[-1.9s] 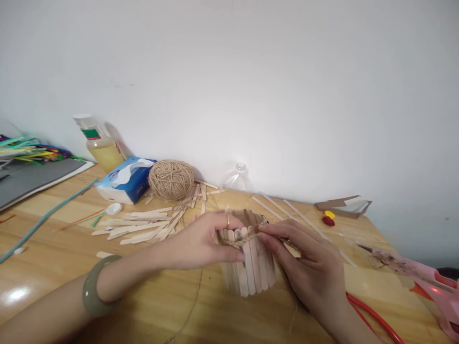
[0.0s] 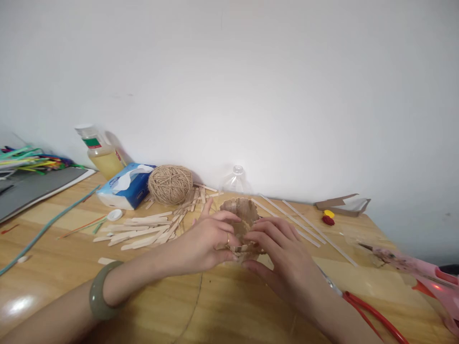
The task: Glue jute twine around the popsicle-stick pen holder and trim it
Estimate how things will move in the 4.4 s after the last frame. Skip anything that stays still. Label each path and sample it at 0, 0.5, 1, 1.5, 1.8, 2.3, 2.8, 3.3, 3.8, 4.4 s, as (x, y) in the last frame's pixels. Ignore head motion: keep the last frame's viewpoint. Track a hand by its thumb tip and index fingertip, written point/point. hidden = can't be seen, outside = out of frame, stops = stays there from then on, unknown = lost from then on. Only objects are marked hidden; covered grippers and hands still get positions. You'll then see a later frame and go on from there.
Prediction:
popsicle-stick pen holder: (240, 227) (240, 226) (248, 226) (246, 244) (243, 210) (247, 215) (235, 205) (239, 212) (239, 205) (239, 208)
strand of jute twine: (242, 252) (243, 255) (242, 249) (254, 239) (244, 215) (247, 218) (246, 203) (253, 210) stops
left hand: (238, 257)/(237, 259) (239, 255)/(240, 263) (236, 262)/(244, 203) (223, 252)/(247, 212) (238, 235)/(233, 190) (242, 234)/(233, 184) (233, 219)/(234, 190) (238, 230)/(245, 199) (226, 213)/(244, 207) (227, 218)/(246, 212)
right hand: (246, 260)/(245, 243) (244, 252)/(246, 252) (258, 246)/(261, 254) (274, 257)/(281, 259) (271, 235)/(275, 190) (250, 238)/(256, 196) (259, 238)/(251, 227) (265, 226)/(263, 246) (261, 228)/(243, 226) (268, 226)/(249, 219)

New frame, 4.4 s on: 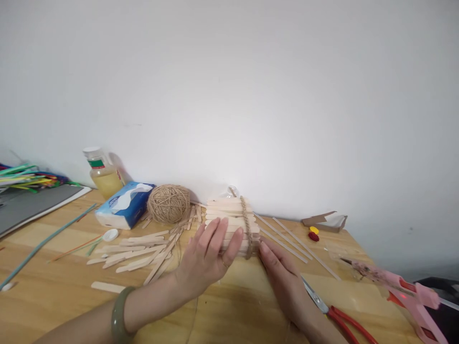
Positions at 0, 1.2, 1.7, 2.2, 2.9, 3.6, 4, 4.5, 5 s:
popsicle-stick pen holder: (232, 226) (236, 255) (245, 240) (241, 237) (240, 240) (252, 252) (252, 253) (253, 246) (252, 245)
pink hot glue gun: (403, 290) (402, 292) hidden hidden outside (291, 342) (287, 343) (292, 335) (290, 336)
strand of jute twine: (247, 226) (234, 276) (255, 260) (241, 254) (232, 250) (234, 264) (233, 262) (241, 262) (241, 264)
left hand: (222, 236)/(239, 230) (211, 233)/(218, 217) (244, 262)/(265, 263) (240, 259)/(243, 251) (222, 252)/(225, 257) (231, 265)/(226, 269) (232, 262)/(225, 267) (234, 259)/(234, 268) (235, 265)/(237, 273)
right hand: (257, 242)/(241, 236) (382, 294)/(397, 299) unknown

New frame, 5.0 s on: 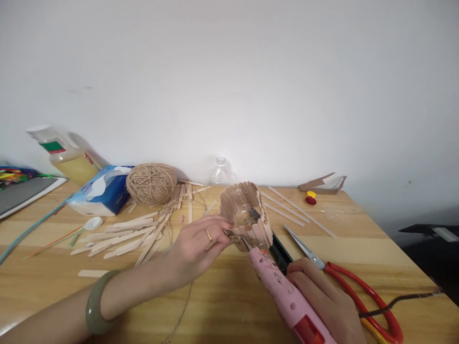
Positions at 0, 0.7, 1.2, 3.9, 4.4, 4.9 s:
popsicle-stick pen holder: (245, 216) (243, 217) (242, 218) (235, 208) (231, 207) (230, 210)
pink hot glue gun: (288, 298) (290, 295) (295, 295) (386, 246) stops
strand of jute twine: (234, 236) (233, 236) (232, 237) (236, 223) (235, 235) (240, 227)
left hand: (227, 238)/(228, 246) (225, 238)/(226, 245) (225, 236)/(224, 244) (225, 242)/(234, 221) (228, 229)/(234, 224) (230, 228)/(226, 228)
right hand: (289, 285)/(279, 292) (291, 285)/(289, 298) (294, 283)/(291, 295) (389, 305)/(389, 297) (224, 238)/(219, 254) (255, 233)/(257, 240)

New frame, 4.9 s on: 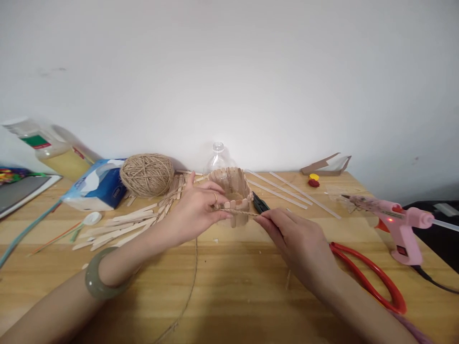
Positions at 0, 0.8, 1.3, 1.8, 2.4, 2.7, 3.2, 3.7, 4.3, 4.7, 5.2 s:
popsicle-stick pen holder: (231, 196) (234, 204) (235, 207) (240, 222) (239, 209) (240, 213) (239, 217) (241, 218) (245, 216) (235, 205) (236, 205)
strand of jute twine: (242, 212) (241, 209) (239, 206) (237, 201) (242, 207) (243, 210) (242, 212) (245, 213) (248, 213) (239, 226) (236, 230)
left hand: (231, 214)/(228, 215) (234, 219)/(227, 220) (236, 217)/(232, 217) (235, 221)/(239, 215) (235, 215)/(237, 209) (237, 222)/(237, 218) (237, 227)/(235, 225) (238, 230)/(238, 229) (238, 228)/(236, 223) (233, 235)/(237, 233) (237, 232)/(237, 238)
right hand: (258, 217)/(260, 225) (260, 207)/(271, 220) (258, 201)/(260, 214) (265, 197)/(266, 206) (267, 211)/(271, 223) (271, 205)/(273, 216) (270, 201)/(272, 210) (267, 201)/(271, 214) (269, 208)/(263, 189) (253, 222)/(251, 222) (243, 233)/(241, 230)

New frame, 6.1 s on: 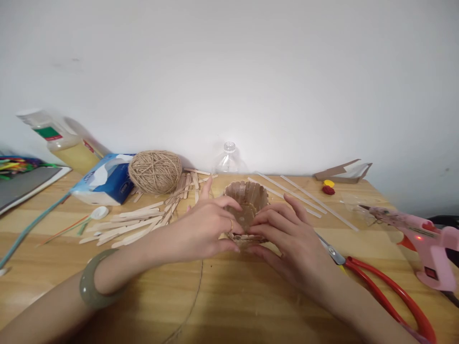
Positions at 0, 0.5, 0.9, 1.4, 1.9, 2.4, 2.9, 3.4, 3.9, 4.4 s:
popsicle-stick pen holder: (246, 212) (245, 212) (244, 212) (248, 218) (251, 217) (250, 215) (243, 210) (250, 249) (249, 249) (246, 256)
strand of jute twine: (245, 239) (245, 240) (246, 242) (248, 246) (270, 253) (265, 243) (255, 236) (249, 227) (244, 219) (244, 224)
left hand: (241, 247)/(243, 242) (244, 242)/(240, 245) (244, 239)/(239, 248) (240, 267)/(241, 238) (267, 256)/(267, 244) (256, 244)/(255, 250) (249, 241)/(244, 244) (238, 236)/(230, 233) (240, 221)/(244, 228) (242, 231)/(242, 226)
right hand: (248, 242)/(249, 235) (252, 235)/(252, 245) (253, 235)/(255, 247) (265, 263)/(262, 217) (282, 253)/(282, 253) (275, 243)/(273, 252) (255, 236)/(262, 249) (273, 229)/(264, 228) (281, 223)/(269, 219) (261, 226)/(246, 224)

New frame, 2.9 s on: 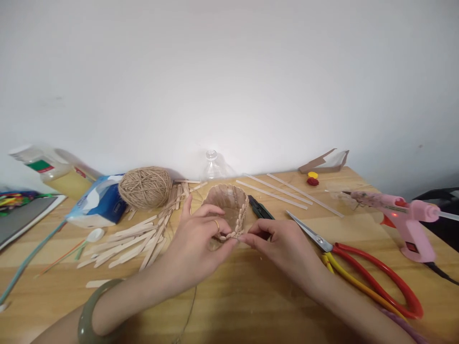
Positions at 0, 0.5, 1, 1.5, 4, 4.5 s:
popsicle-stick pen holder: (227, 212) (227, 246) (226, 247) (222, 253) (235, 216) (235, 217)
strand of jute twine: (240, 235) (226, 226) (221, 220) (219, 224) (245, 238) (236, 244)
left hand: (233, 240)/(229, 244) (217, 236)/(209, 235) (216, 222)/(222, 228) (218, 231)/(219, 226) (237, 255)/(243, 258) (231, 252)/(233, 259)
right hand: (241, 235)/(248, 246) (248, 225)/(238, 225) (253, 218)/(242, 216) (233, 223)/(220, 224) unknown

